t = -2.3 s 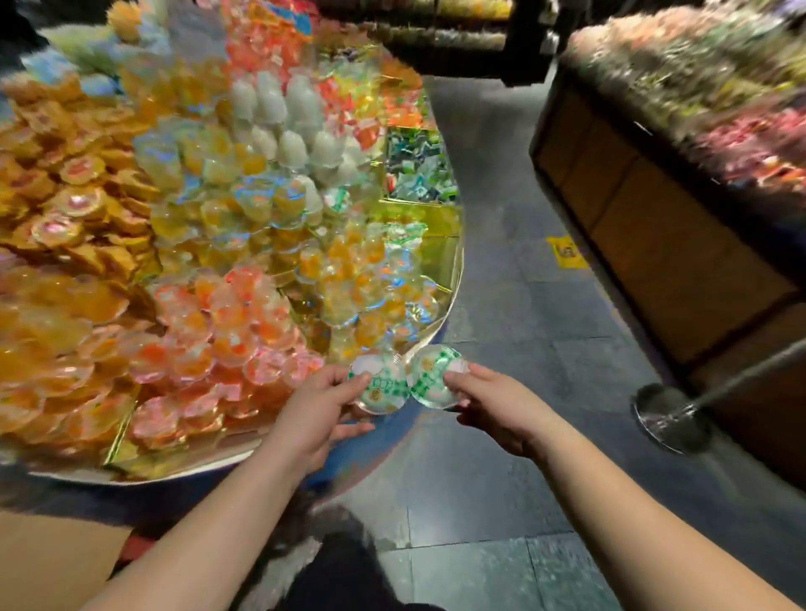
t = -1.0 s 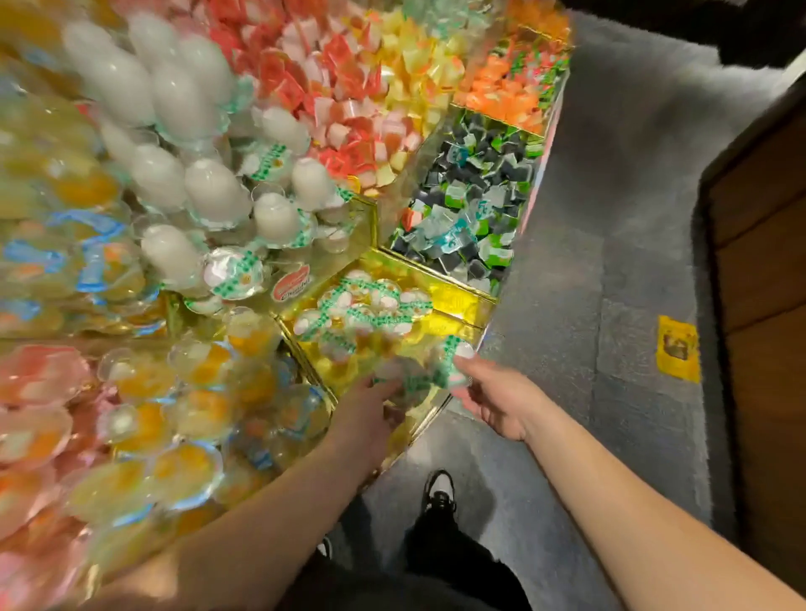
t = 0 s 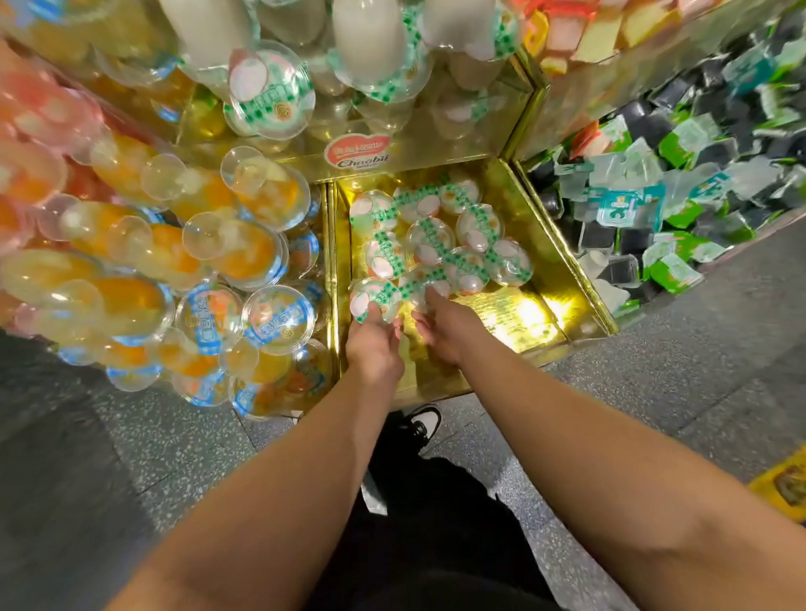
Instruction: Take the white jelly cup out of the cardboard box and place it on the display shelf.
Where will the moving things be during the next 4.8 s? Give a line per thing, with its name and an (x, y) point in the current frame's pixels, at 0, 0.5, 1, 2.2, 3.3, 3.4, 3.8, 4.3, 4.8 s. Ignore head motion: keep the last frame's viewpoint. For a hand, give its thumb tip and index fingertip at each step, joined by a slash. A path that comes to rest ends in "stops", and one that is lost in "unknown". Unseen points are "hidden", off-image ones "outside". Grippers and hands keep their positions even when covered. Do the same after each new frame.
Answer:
left hand: (378, 304)/(378, 310) (370, 295)/(362, 308) (381, 334)/(386, 334) outside outside outside outside outside outside
right hand: (424, 290)/(419, 305) (424, 284)/(424, 298) (429, 313)/(435, 324) outside outside outside outside outside outside

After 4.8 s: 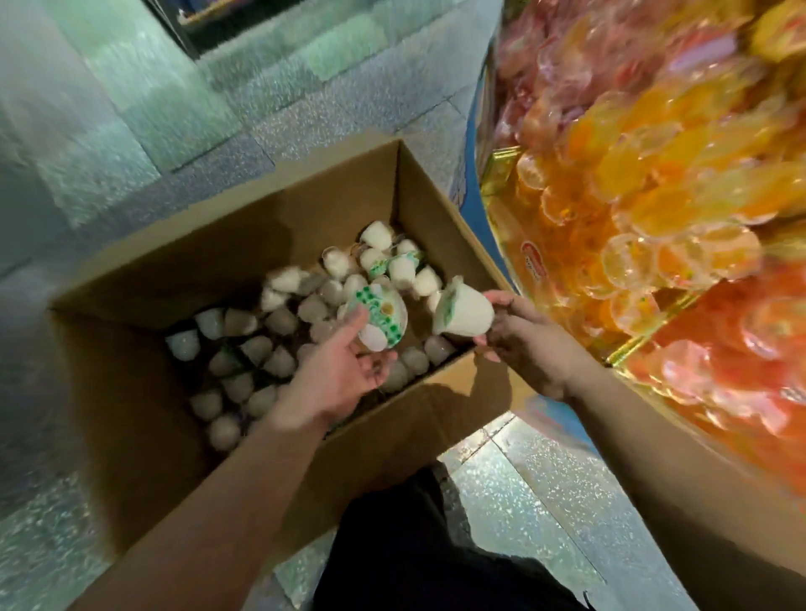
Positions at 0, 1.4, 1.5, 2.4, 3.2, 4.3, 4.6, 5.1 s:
white jelly cup with green-patterned lid: (377, 317) outside outside outside outside outside hidden hidden
white jelly cup with green-patterned lid: (461, 309) outside outside outside outside outside outside hidden
left hand: (368, 311)/(386, 324) outside outside outside outside outside outside outside
right hand: (483, 330)/(474, 303) outside outside outside outside outside outside outside

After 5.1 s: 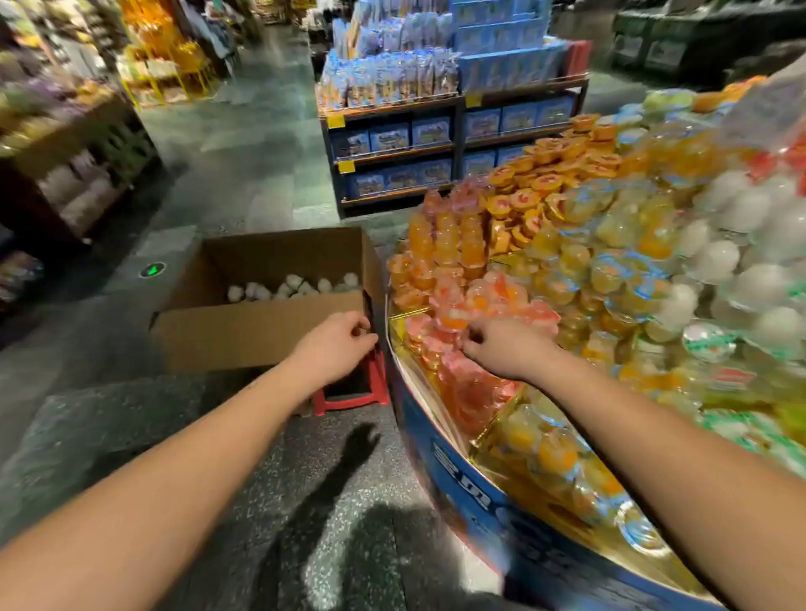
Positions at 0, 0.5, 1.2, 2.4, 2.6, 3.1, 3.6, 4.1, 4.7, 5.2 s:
white jelly cup with green-patterned lid: hidden hidden hidden hidden hidden (253, 253) (326, 239) (435, 327) (718, 530) outside
white jelly cup with green-patterned lid: hidden hidden hidden (303, 330) (302, 329) (285, 264) (343, 260) (440, 388) outside outside
left hand: (375, 333)/(371, 329) (252, 313)/(246, 315) (228, 279)/(225, 283) (246, 324)/(253, 321) (242, 322)/(249, 319) (252, 258)/(256, 248) (317, 254)/(328, 232) (401, 356)/(455, 327) (716, 530)/(737, 519) outside
right hand: (461, 336)/(470, 339) (331, 308)/(335, 320) (302, 278)/(301, 284) (290, 328)/(313, 331) (299, 327)/(311, 330) (278, 264)/(289, 270) (318, 267)/(352, 262) (410, 400)/(455, 378) outside outside

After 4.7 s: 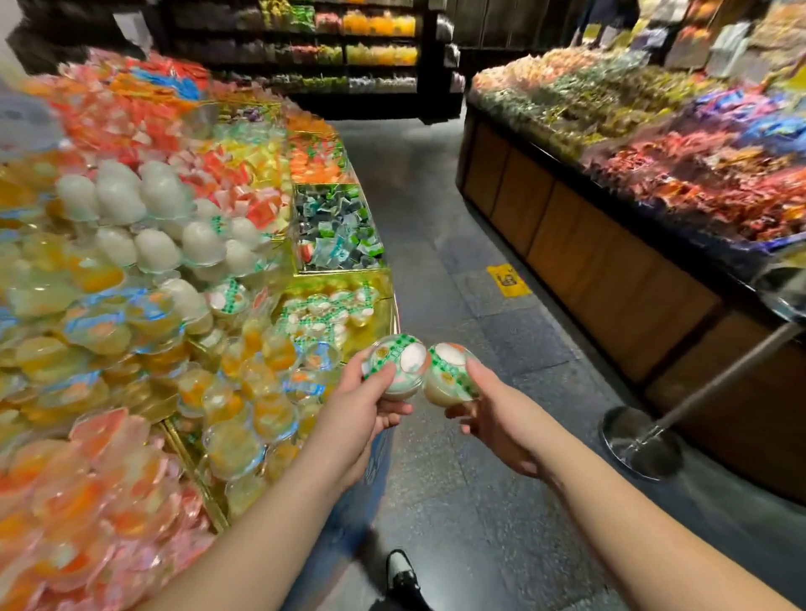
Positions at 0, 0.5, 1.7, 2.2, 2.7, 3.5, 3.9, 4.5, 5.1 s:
white jelly cup with green-patterned lid: (397, 365) (397, 315) (352, 348) (353, 350) (354, 335) hidden hidden hidden hidden
white jelly cup with green-patterned lid: (450, 374) (439, 309) (361, 317) (357, 335) (358, 314) hidden hidden hidden hidden
left hand: (396, 366)/(393, 351) (398, 318)/(395, 318) (359, 345)/(356, 353) (356, 348)/(345, 353) (362, 331)/(356, 342) outside unknown
right hand: (453, 360)/(435, 355) (435, 310)/(431, 309) (360, 320)/(364, 321) (354, 338)/(360, 347) (364, 316)/(366, 315) (207, 515)/(218, 499) outside outside outside

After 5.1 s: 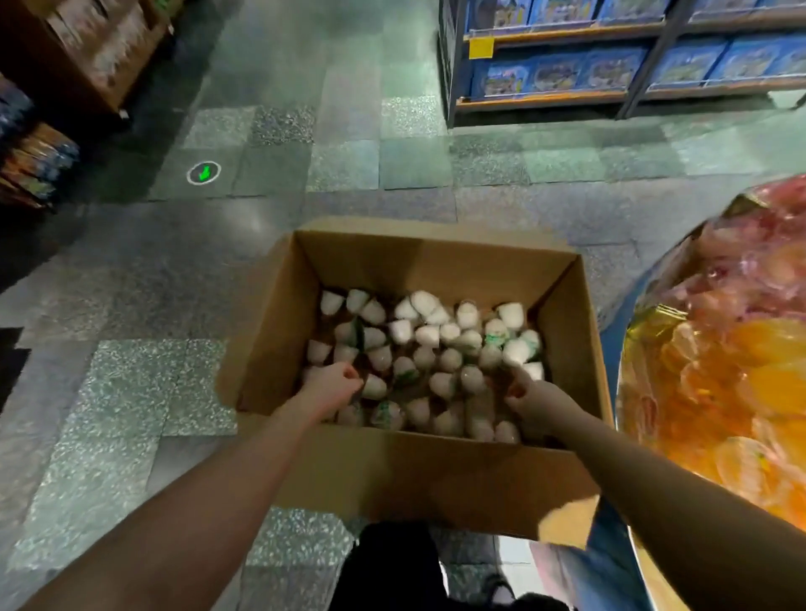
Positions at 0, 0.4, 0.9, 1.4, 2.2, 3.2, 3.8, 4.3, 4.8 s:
white jelly cup with green-patterned lid: (374, 387) (374, 387) (374, 387) (369, 389) (574, 530) hidden hidden hidden outside
white jelly cup with green-patterned lid: (472, 378) (472, 378) (472, 378) (486, 400) (675, 581) hidden hidden hidden outside
left hand: (359, 378)/(358, 379) (351, 379)/(359, 369) (367, 381)/(383, 375) (367, 394)/(377, 377) (602, 527)/(599, 503) unknown
right hand: (507, 398)/(507, 393) (473, 389)/(482, 390) (460, 386)/(475, 367) (480, 393)/(506, 395) outside/(692, 566) unknown

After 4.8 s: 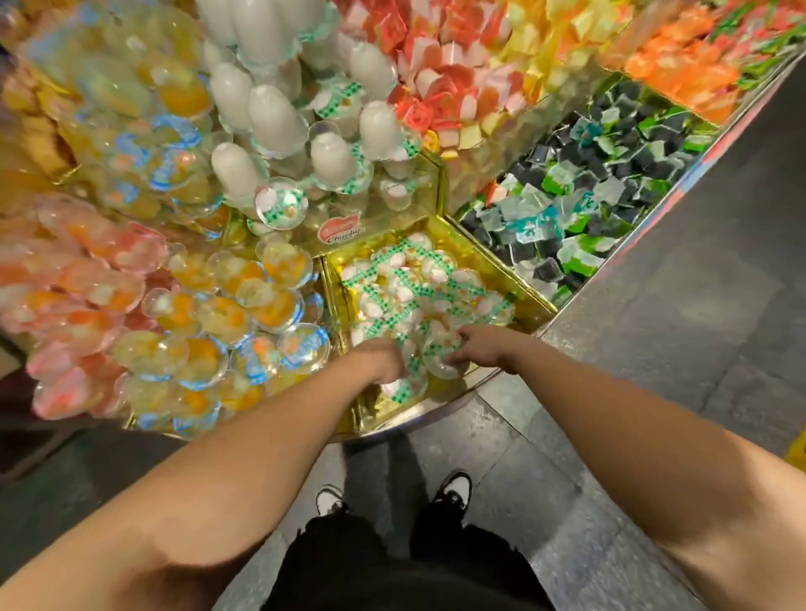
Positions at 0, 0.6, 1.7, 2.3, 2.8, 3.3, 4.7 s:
white jelly cup with green-patterned lid: (443, 353) (429, 372) (425, 378) (420, 379) (414, 382) hidden hidden
left hand: (413, 358)/(392, 356) (368, 402)/(369, 392) (372, 394)/(372, 363) (377, 404)/(366, 367) (385, 399)/(387, 398) (64, 440)/(75, 418) outside
right hand: (438, 356)/(455, 334) (433, 372)/(443, 370) (440, 373)/(450, 372) (435, 381)/(443, 369) (417, 376)/(448, 365) (168, 384)/(202, 384) outside

